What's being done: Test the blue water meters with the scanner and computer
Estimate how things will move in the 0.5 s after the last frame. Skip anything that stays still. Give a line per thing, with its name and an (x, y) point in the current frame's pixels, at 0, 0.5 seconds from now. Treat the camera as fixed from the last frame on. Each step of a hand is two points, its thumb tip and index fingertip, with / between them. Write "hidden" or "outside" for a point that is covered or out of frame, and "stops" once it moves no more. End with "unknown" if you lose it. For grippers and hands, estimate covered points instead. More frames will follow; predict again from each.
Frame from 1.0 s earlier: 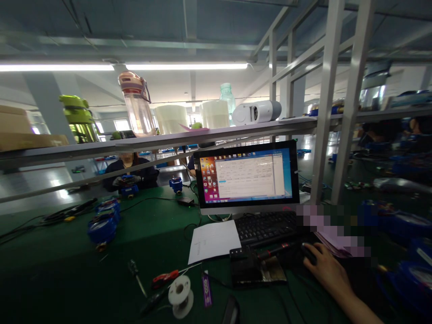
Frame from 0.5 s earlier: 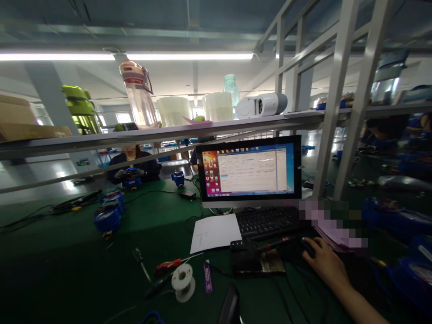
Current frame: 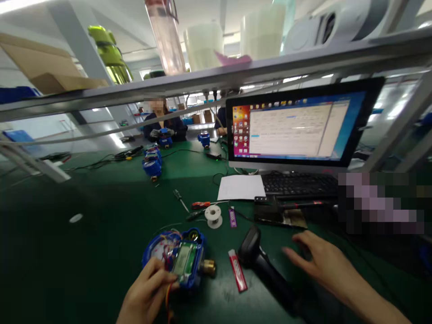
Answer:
blue water meter: (186, 242) (176, 258)
black barcode scanner: (260, 261) (250, 260)
right hand: (287, 248)/(291, 242) (273, 290)/(253, 258)

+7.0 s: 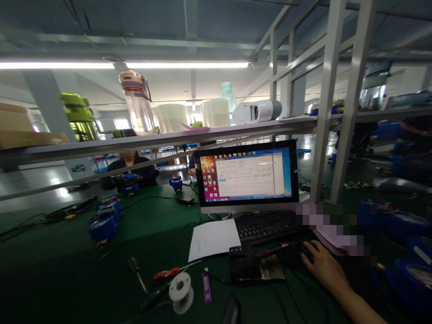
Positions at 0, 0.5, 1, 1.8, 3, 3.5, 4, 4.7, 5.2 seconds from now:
white spool of solder wire: (181, 293) (181, 293) (181, 293) (181, 293) (181, 293) (180, 297) (177, 299) stops
right hand: (303, 252)/(303, 243) (304, 249)/(306, 239) outside/(182, 313) outside (136, 263)/(146, 259) (185, 281)/(185, 280) (172, 294)/(183, 294) (179, 273)/(175, 263) (172, 285)/(178, 289)

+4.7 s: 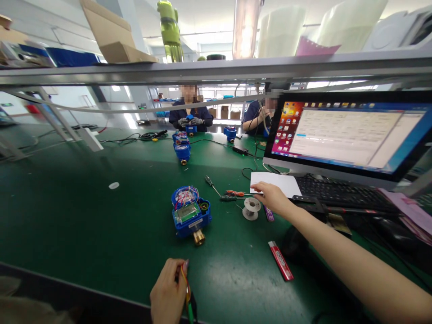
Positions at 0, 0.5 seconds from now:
right hand: (256, 194)/(250, 188) (249, 200)/(251, 204)

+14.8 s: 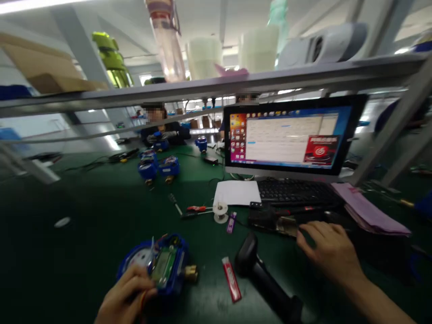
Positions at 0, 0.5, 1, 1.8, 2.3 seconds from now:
black barcode scanner: (260, 272) (251, 259) (216, 272) (222, 273) (222, 267)
orange and green test cable: (142, 308) outside outside outside outside
right hand: (299, 234)/(301, 227) (266, 280)/(256, 253) (232, 297)/(232, 295) (239, 300)/(237, 297) (239, 290)/(234, 283)

